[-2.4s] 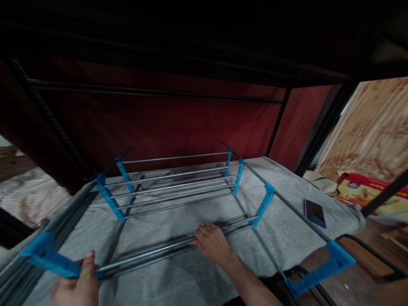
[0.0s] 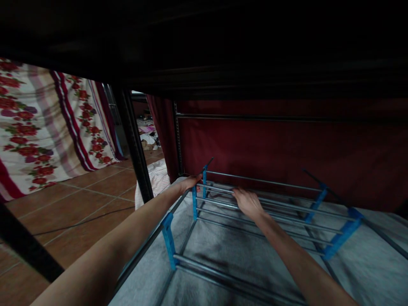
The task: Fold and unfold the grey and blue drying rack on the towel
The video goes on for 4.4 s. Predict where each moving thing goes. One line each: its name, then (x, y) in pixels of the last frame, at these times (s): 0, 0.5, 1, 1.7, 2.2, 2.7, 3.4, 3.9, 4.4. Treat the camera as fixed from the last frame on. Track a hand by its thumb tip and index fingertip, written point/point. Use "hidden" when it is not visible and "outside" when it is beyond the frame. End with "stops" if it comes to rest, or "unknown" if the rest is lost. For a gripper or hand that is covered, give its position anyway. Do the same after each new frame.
grey and blue drying rack: (245, 234) (247, 234) (246, 235) (253, 229) (251, 229) (253, 231) (260, 234) (249, 231) (240, 233)
right hand: (235, 194)/(233, 194) (235, 196)/(233, 196) (234, 196)/(233, 197) (232, 194)/(231, 194) (346, 192)/(349, 194) (334, 208)/(345, 209) (304, 227)/(302, 210) (262, 206)/(256, 196) (217, 196)/(218, 191)

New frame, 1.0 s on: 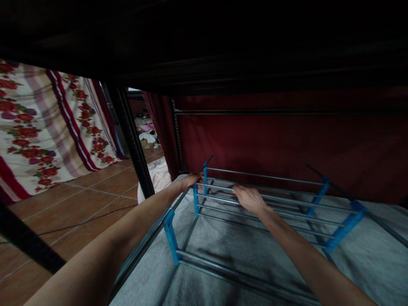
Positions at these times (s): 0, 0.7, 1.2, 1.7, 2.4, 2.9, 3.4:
grey and blue drying rack: (247, 229) (255, 224) (253, 224) (255, 226) (261, 229) (250, 226) (242, 228)
left hand: (208, 173)/(206, 180) (210, 181)/(206, 180) unknown
right hand: (235, 192)/(234, 193) (233, 190)/(232, 190) (350, 185)/(354, 188) (338, 202)/(349, 203) (307, 222)/(304, 204) (264, 201)/(258, 191) (218, 192)/(219, 187)

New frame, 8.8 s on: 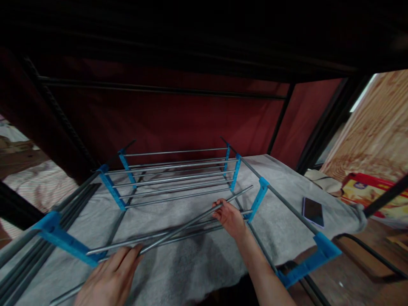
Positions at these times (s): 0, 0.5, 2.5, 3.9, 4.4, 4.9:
silver metal rod: (186, 226) (189, 205) (194, 201) (171, 213) (170, 213) (175, 212)

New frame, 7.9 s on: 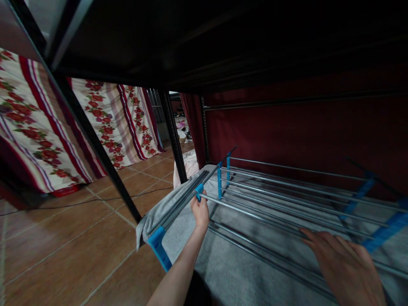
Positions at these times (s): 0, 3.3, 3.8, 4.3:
grey and blue drying rack: (269, 216) (274, 212) (272, 213) (269, 207)
silver metal rod: (274, 225) (275, 222) (277, 217) (276, 212)
right hand: (308, 248)/(300, 231) outside outside outside

